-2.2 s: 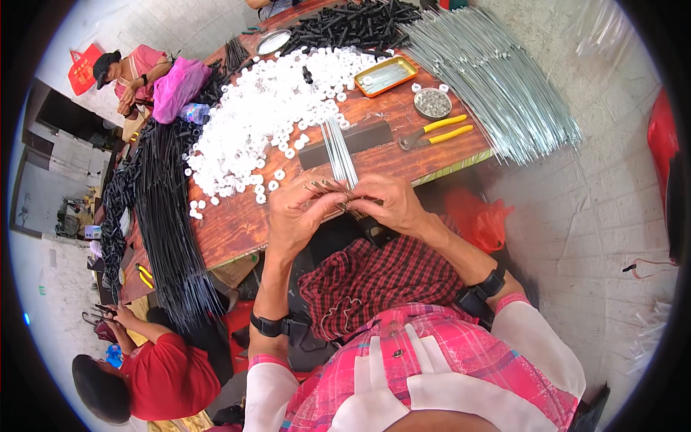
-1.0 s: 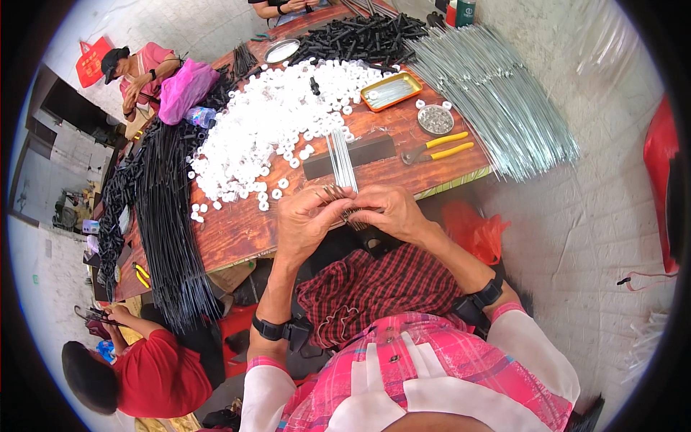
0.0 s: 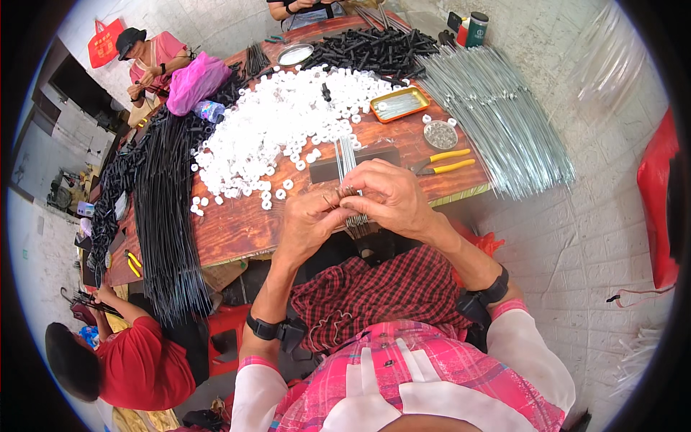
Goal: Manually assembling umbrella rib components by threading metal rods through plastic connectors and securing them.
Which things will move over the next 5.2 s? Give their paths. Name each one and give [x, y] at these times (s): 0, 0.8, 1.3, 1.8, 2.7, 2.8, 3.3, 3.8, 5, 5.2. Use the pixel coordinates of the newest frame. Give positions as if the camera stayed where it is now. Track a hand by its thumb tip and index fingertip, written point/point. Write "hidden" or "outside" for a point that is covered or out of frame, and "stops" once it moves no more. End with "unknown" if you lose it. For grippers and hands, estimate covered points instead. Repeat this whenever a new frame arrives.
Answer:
left hand: [351, 210]/[350, 200] [355, 222]/[352, 201] [339, 203]/[342, 189] [341, 204]/[345, 188] [346, 197]/[349, 178] [347, 196]/[350, 179] [349, 197]/[353, 185] [351, 199]/[353, 188] stops
right hand: [348, 204]/[353, 191] [344, 206]/[347, 194] [346, 208]/[350, 196] [350, 216]/[347, 199] [352, 208]/[350, 194] [351, 208]/[351, 196] [353, 213]/[356, 202] [360, 212]/[362, 204] [367, 213]/[366, 206] [370, 215]/[368, 207]

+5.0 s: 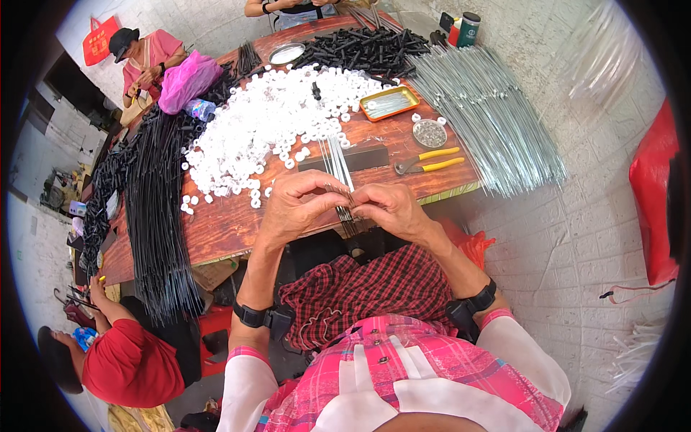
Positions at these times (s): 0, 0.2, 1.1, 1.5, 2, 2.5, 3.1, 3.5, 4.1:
bundle of metal umbrella ribs: [340, 181] [341, 180] [339, 176] [337, 173] [342, 176] [346, 180] [348, 172] stops
left hand: [341, 201]/[342, 192] [339, 197]/[342, 190] [342, 196]/[346, 181] [343, 192]/[348, 181] [334, 189]/[335, 181] [339, 198]/[342, 187] [331, 204]/[334, 192] [335, 200]/[340, 187] [344, 192]/[349, 183]
right hand: [355, 211]/[355, 204] [358, 212]/[357, 205] [352, 210]/[353, 204] [359, 198]/[351, 172] [357, 196]/[319, 184] [368, 184]/[334, 161] [425, 132]/[421, 131] [412, 110]/[408, 108] [386, 108]/[386, 107]

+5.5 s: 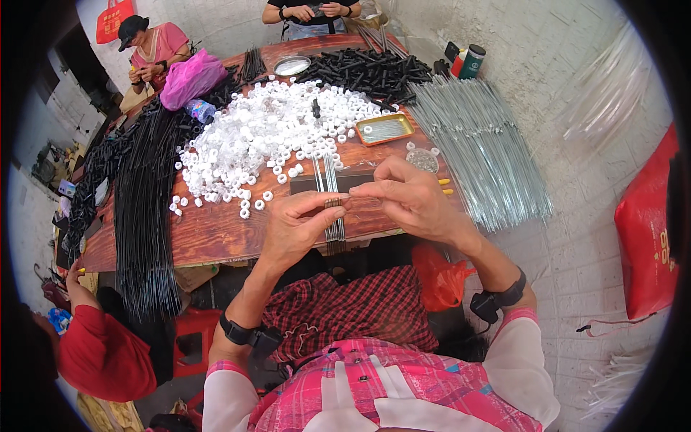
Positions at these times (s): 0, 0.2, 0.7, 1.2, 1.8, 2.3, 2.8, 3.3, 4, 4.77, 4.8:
right hand: [383, 200]/[357, 189] [383, 199]/[358, 189] [383, 203]/[359, 192] [382, 195]/[365, 189] [382, 194]/[371, 186] [378, 199]/[369, 187] [376, 196]/[365, 184] [380, 191]/[370, 184] [388, 199]/[373, 194] [362, 201]/[353, 197] [359, 201]/[350, 197]

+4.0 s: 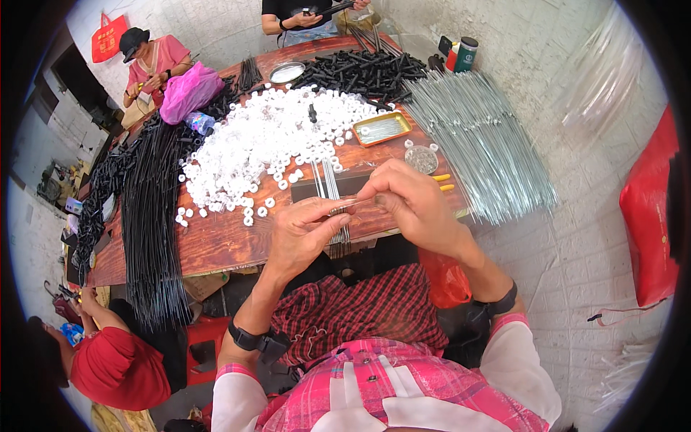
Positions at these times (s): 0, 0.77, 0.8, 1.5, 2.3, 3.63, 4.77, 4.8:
bundle of metal umbrella ribs: [329, 197] [327, 199] [328, 199] [330, 202] [331, 199] [334, 209] stops
thin metal wire: [355, 202] [346, 208] [347, 207] [340, 212] [357, 218] [357, 250] [361, 246] [362, 247]
left hand: [346, 220]/[352, 205] [344, 220]/[350, 209] [345, 219]/[350, 209] [348, 242]/[353, 239] [356, 248]/[361, 222] [353, 246]/[344, 200] stops
right hand: [385, 198]/[369, 194] [359, 202]/[350, 198] [357, 202]/[347, 199] [398, 158]/[388, 160] [336, 248]/[333, 241] [355, 184]/[353, 182] [333, 160]/[320, 155] [333, 161]/[320, 156]

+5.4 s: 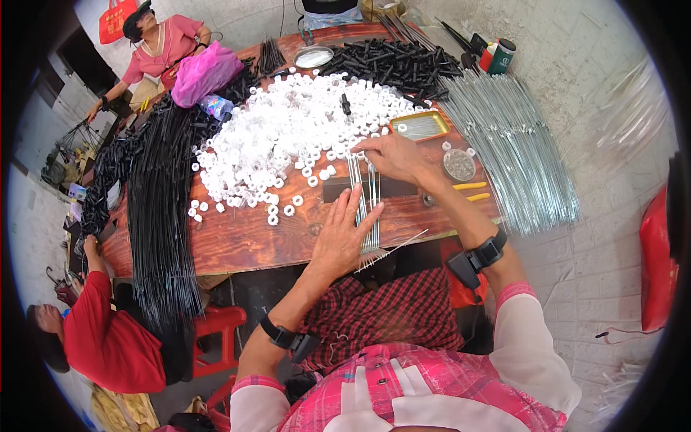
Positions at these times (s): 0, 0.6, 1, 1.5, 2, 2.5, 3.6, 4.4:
right hand: [371, 153]/[357, 152] [369, 156]/[359, 152] [372, 156]/[363, 153] [371, 155]/[361, 151] [370, 151]/[362, 151] [369, 144]/[364, 139] [370, 153]/[365, 149] [370, 157]/[372, 154]

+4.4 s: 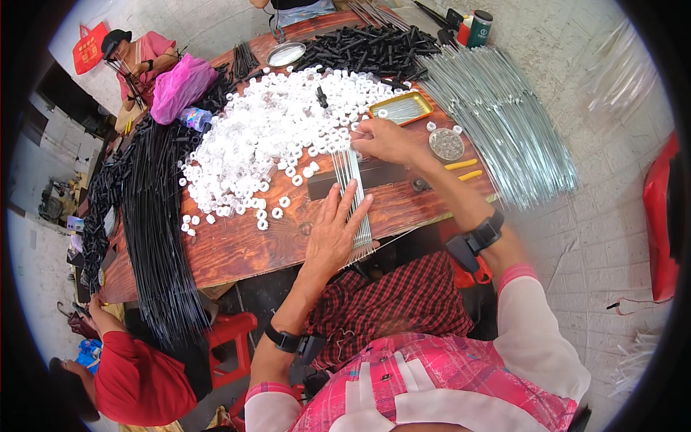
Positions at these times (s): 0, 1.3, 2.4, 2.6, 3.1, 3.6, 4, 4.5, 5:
thin metal wire: [382, 245] [365, 262] hidden hidden hidden [370, 284] [374, 287] [377, 281] [376, 280]
right hand: [354, 147]/[356, 143] [353, 152]/[344, 150] [353, 148]/[347, 148] [350, 149]/[344, 149] [345, 147]/[338, 145] [348, 146]/[345, 147] [344, 149]/[339, 147] [346, 148]/[337, 146] [345, 147]/[333, 148]

